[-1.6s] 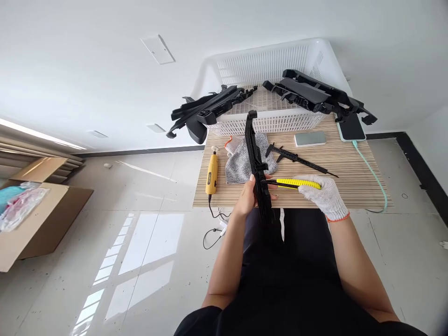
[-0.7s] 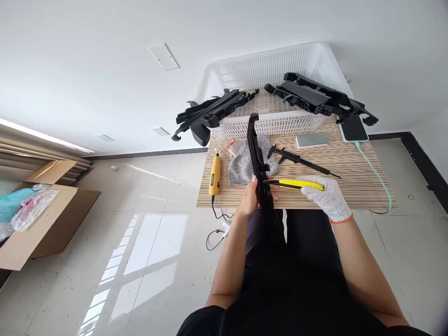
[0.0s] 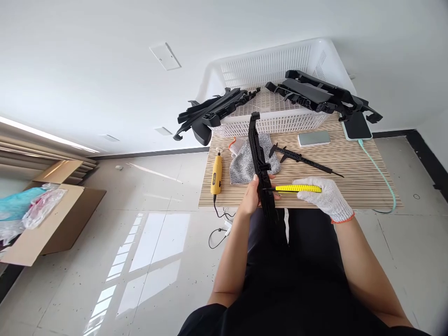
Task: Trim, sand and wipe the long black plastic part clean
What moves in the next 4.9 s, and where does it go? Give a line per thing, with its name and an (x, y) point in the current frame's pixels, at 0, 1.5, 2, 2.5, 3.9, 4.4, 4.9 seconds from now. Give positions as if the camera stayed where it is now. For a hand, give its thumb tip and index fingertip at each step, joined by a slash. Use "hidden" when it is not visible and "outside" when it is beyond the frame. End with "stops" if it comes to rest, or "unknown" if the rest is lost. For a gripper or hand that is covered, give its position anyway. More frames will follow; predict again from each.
yellow utility knife: (294, 189) (297, 186) (298, 182) (295, 189) (295, 185) (303, 178) (303, 178)
left hand: (257, 172)/(274, 176) (257, 172)/(275, 176) (257, 173)/(275, 176) (257, 173)/(274, 176) (259, 174)/(275, 177) (268, 178)/(268, 179) (259, 174)/(268, 170)
right hand: (296, 193)/(293, 182) (296, 190)/(294, 180) (297, 188)/(295, 178) (295, 192)/(292, 182) (296, 190)/(294, 181) (305, 182)/(302, 174) (305, 182)/(302, 174)

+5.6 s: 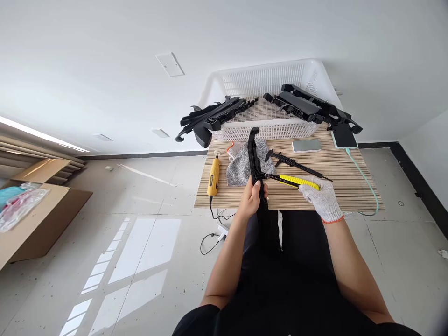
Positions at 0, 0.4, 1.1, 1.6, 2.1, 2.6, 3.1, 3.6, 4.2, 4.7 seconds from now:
long black plastic part: (260, 188) (260, 189) (265, 189) (269, 193) stops
yellow utility knife: (295, 181) (296, 181) (298, 180) (298, 180) (297, 178) (294, 182) (296, 180) (296, 178) (292, 169) (293, 175)
left hand: (260, 179)/(264, 182) (255, 169)/(268, 183) (258, 150)/(271, 158) (274, 172)/(275, 164) (277, 184)/(276, 179) stops
right hand: (297, 185)/(295, 178) (299, 184)/(296, 178) (300, 184)/(297, 177) (300, 184)/(298, 178) (299, 180)/(298, 177) (297, 182)/(296, 176) (299, 182)/(296, 177) (298, 181)/(295, 176) (293, 175)/(290, 169) (294, 180)/(290, 176)

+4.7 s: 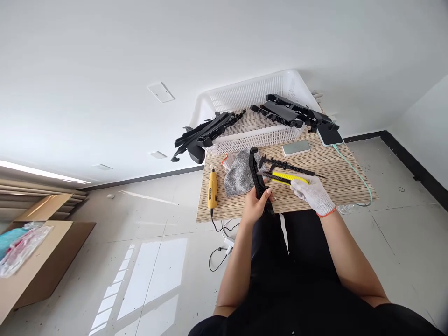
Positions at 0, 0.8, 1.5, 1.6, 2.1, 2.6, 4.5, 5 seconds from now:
yellow utility knife: (286, 177) (288, 174) (288, 176) (287, 180) (289, 182) (290, 177) (291, 176) (295, 173)
left hand: (270, 188)/(269, 182) (264, 172)/(263, 166) (266, 178)/(273, 177) (271, 187)/(278, 186) (271, 191)/(275, 194) (270, 189)/(273, 185) unknown
right hand: (287, 182)/(284, 178) (292, 178)/(289, 173) (290, 179)/(288, 176) (289, 182)/(286, 177) (291, 185)/(288, 179) (293, 180)/(290, 175) (294, 180)/(293, 178) (297, 178)/(296, 174)

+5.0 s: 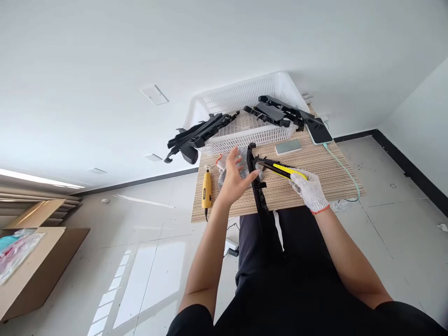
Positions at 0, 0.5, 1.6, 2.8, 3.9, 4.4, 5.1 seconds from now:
yellow utility knife: (286, 171) (280, 180) (264, 176) (269, 167) (286, 156) (299, 167) (283, 178)
right hand: (288, 175)/(288, 171) (284, 180)/(282, 176) (283, 179)/(281, 173) (288, 172)/(287, 168) (299, 171)/(303, 156) (319, 176)/(314, 161) (284, 154)/(284, 148)

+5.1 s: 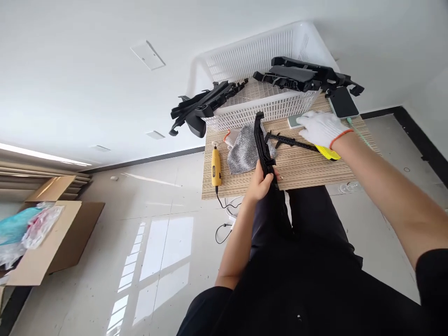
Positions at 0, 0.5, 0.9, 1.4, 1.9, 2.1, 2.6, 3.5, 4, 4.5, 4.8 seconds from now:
long black plastic part: (269, 173) (269, 172) (270, 170) (268, 171) (267, 172) (267, 172) (267, 172) (263, 167) (259, 168) (267, 183) (269, 183)
gray and white sanding block: (298, 121) (298, 116) (289, 118) (264, 142) (247, 155) (247, 154) (247, 154) (258, 138) (286, 148) (297, 163) (305, 172)
left hand: (273, 172)/(272, 157) (274, 173)/(272, 162) (274, 168)/(275, 162) (278, 163)/(272, 158) (275, 168)/(272, 174) (275, 168)/(272, 173) (276, 167)/(270, 167) (273, 164)/(270, 162) (270, 159)/(267, 158) (274, 162)/(268, 160) (275, 163)/(269, 160)
right hand: (301, 129)/(301, 122) (298, 118)/(294, 116) (288, 118)/(288, 117) (262, 135)/(268, 138) (247, 147)/(257, 148) (248, 149)/(256, 150) (246, 147)/(255, 146) (255, 141)/(262, 143) (287, 140)/(280, 154) unknown

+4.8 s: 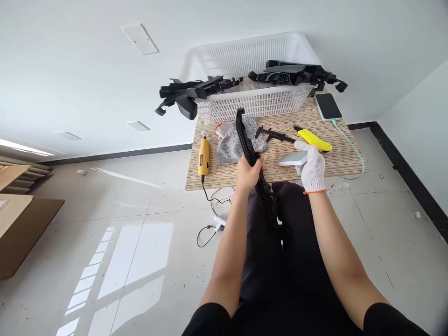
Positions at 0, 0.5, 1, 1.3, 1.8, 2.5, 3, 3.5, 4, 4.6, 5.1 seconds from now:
gray and white sanding block: (293, 160) (278, 136) (278, 137) (270, 140) (282, 133) (271, 144) (266, 140) (264, 141) (262, 144) stops
left hand: (266, 155)/(260, 153) (265, 156)/(260, 154) (267, 158)/(262, 155) (267, 159)/(264, 156) (268, 160)/(265, 156) (268, 161)/(264, 156) (268, 161)/(265, 158) stops
right hand: (305, 149)/(293, 147) (286, 141)/(282, 134) (279, 139)/(280, 137) (269, 147)/(274, 144) (278, 138)/(277, 132) (279, 146)/(275, 133) (275, 142)/(275, 137) (269, 144)/(270, 135) (270, 143)/(271, 135) (269, 145)/(271, 142) (269, 144)/(273, 144)

